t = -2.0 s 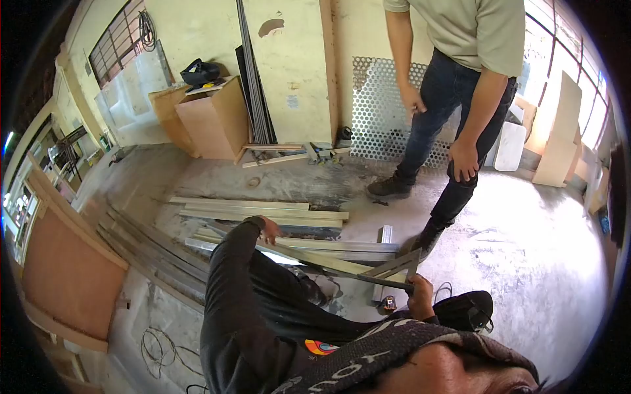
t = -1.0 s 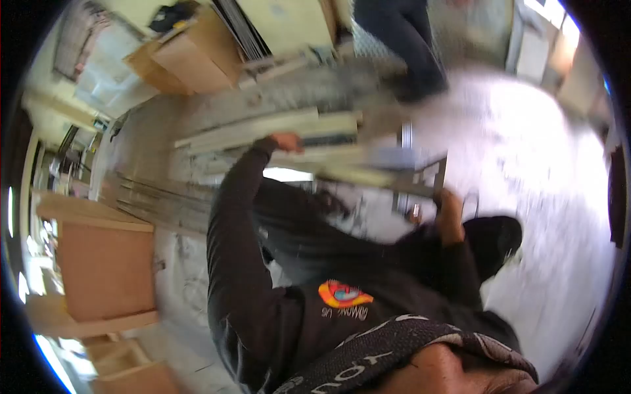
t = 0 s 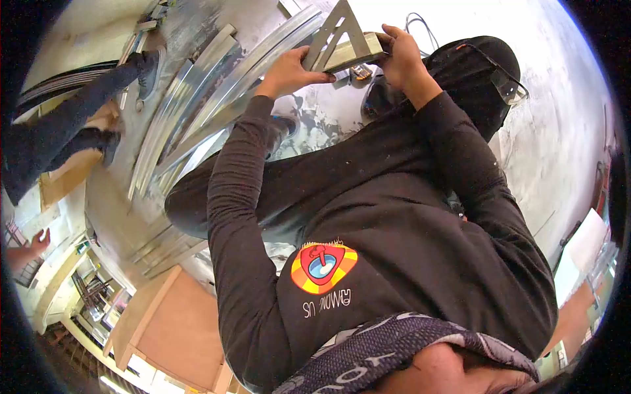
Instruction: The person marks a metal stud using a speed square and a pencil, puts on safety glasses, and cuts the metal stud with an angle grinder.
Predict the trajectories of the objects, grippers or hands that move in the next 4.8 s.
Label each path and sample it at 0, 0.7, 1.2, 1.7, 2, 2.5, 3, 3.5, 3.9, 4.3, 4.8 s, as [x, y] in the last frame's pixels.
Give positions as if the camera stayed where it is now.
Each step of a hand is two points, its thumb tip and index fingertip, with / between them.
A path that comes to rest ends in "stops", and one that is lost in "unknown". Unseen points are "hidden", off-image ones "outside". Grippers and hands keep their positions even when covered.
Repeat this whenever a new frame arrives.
metal speed square: [340, 41] [338, 44] [338, 44] [337, 43] [330, 39] [332, 43] [329, 40] [325, 40] [320, 45] [319, 36] [323, 38]
long galvanized metal stud: [246, 101] [246, 104] [246, 102] [244, 104] [242, 100] [241, 104] [242, 102] [237, 107] stops
short yellow pencil: hidden hidden hidden [387, 49] [371, 37] [363, 37] [362, 38] [374, 21] [364, 26] stops
left hand: [330, 80]/[319, 58] [330, 80]/[318, 57] [333, 79]/[318, 56] [331, 80]/[316, 55] [329, 77]/[309, 54] [330, 78]/[310, 53] [330, 74]/[312, 48] [323, 71]/[304, 53] [314, 82]/[295, 60] [313, 78]/[306, 56] [318, 76]/[304, 62]
right hand: [384, 25]/[365, 32] [382, 31]/[364, 33] [382, 30]/[367, 33] [387, 28]/[383, 25] [374, 44]/[370, 30] [367, 46]/[364, 35] [365, 46]/[364, 36] [373, 39]/[370, 25] [367, 45]/[366, 31] stops

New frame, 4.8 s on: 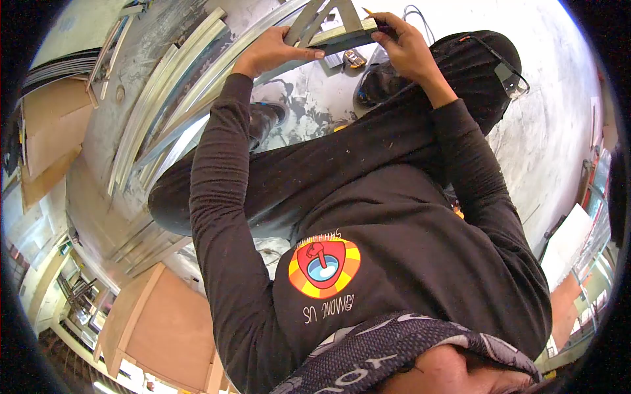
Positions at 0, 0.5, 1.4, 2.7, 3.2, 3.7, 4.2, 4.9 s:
short yellow pencil: [368, 13] [369, 12] [369, 13] [369, 12] [369, 12] [386, 35] [379, 36] [376, 37]
right hand: [373, 33]/[370, 17] [373, 34]/[369, 19] [373, 34]/[369, 17] [372, 35]/[369, 18] [372, 35]/[369, 19] [389, 43]/[384, 26] [381, 43]/[377, 29] [377, 45]/[373, 31]

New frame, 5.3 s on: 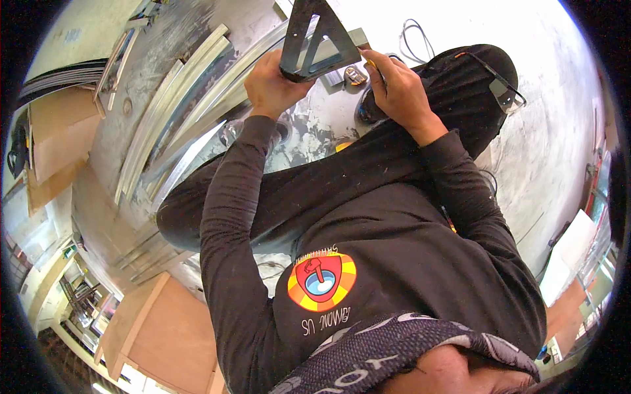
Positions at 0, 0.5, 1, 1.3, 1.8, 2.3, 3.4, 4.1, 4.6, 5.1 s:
metal speed square: [317, 44] [317, 43] [320, 42] [324, 43] [336, 39] [332, 42] [328, 58] [330, 56] stops
long galvanized metal stud: [231, 104] [230, 105] [230, 107] [232, 106] [209, 124] [210, 126] [231, 117] stops
short yellow pencil: [367, 56] [370, 65] [383, 61] [390, 59] hidden hidden hidden hidden hidden hidden
left hand: [314, 71]/[298, 55] [314, 70]/[296, 53] [315, 72]/[298, 51] [316, 82]/[307, 65] [318, 86]/[310, 69] [312, 88]/[307, 73] [319, 84]/[294, 61] [323, 86]/[298, 65] [321, 84]/[299, 65] [320, 81]/[298, 62]
right hand: [370, 68]/[365, 52] [376, 74]/[368, 60] [372, 74]/[368, 63] [389, 65]/[385, 51] [378, 50]/[372, 49] [377, 50]/[375, 52] [365, 47]/[368, 63] [364, 47]/[367, 58] [380, 52]/[381, 42] [368, 64]/[363, 53]

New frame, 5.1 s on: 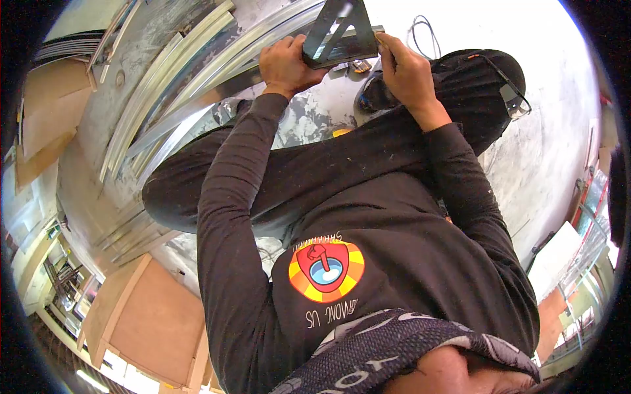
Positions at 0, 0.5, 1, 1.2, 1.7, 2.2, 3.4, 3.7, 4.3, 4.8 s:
metal speed square: [341, 35] outside outside outside [302, 81] [316, 89] [312, 86] stops
long galvanized metal stud: [231, 85] [214, 63] [208, 47] [206, 59] stops
clear safety glasses with black frame: [515, 101] [515, 101] [515, 101] [515, 101] [515, 101] [515, 101] outside [243, 124] [300, 261] [424, 387]
left hand: [328, 63]/[308, 41] [321, 24]/[301, 9] [290, 2]/outside [282, 4]/[258, 4] [282, 97]/[271, 77] [299, 108]/[288, 91] outside [156, 135]/[152, 87] outside unknown
right hand: [383, 51]/[380, 39] [388, 72]/[379, 64] [354, 74]/[344, 73] [321, 74]/[315, 74] [352, 50]/[349, 43] [512, 111]/[542, 86] outside outside unknown

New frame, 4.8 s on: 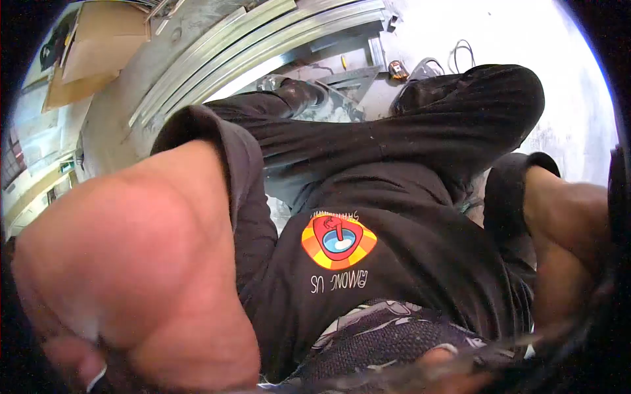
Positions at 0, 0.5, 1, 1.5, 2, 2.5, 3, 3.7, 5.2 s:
long galvanized metal stud: [258, 71] [258, 71] [294, 49] [285, 59] [282, 66] [290, 60] [284, 42] [286, 46] [327, 22]
yellow and black angle grinder: [461, 234] [461, 234] [493, 179] [521, 98] [526, 12] outside [444, 31] [443, 48] [447, 29]

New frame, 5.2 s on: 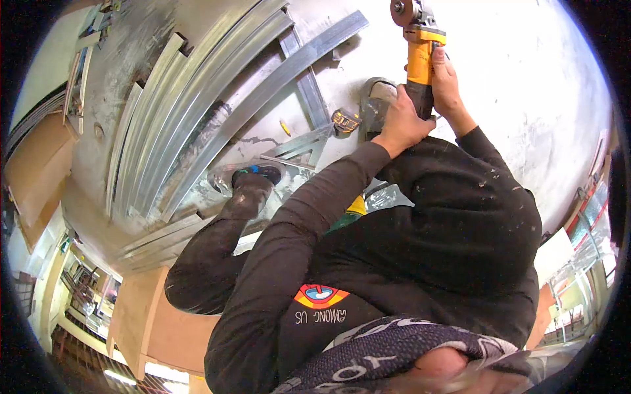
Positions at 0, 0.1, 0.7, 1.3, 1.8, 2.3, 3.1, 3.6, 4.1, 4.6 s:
long galvanized metal stud: [246, 106] [246, 106] [231, 115] [227, 133] [224, 126] stops
yellow and black angle grinder: [421, 57] [422, 57] [444, 23] [356, 32] [345, 31] [340, 29] stops
left hand: [434, 118]/[407, 92] [437, 120]/[409, 91] [265, 103]/[258, 78] [268, 115]/[255, 102] [261, 112]/[250, 99] [263, 116]/[248, 96] [261, 114]/[249, 99] stops
right hand: [441, 48]/[413, 51] [438, 46]/[415, 52] [433, 33]/[428, 1] [381, 30]/[341, 11] [370, 18]/[332, 4] [366, 20]/[331, 8] stops

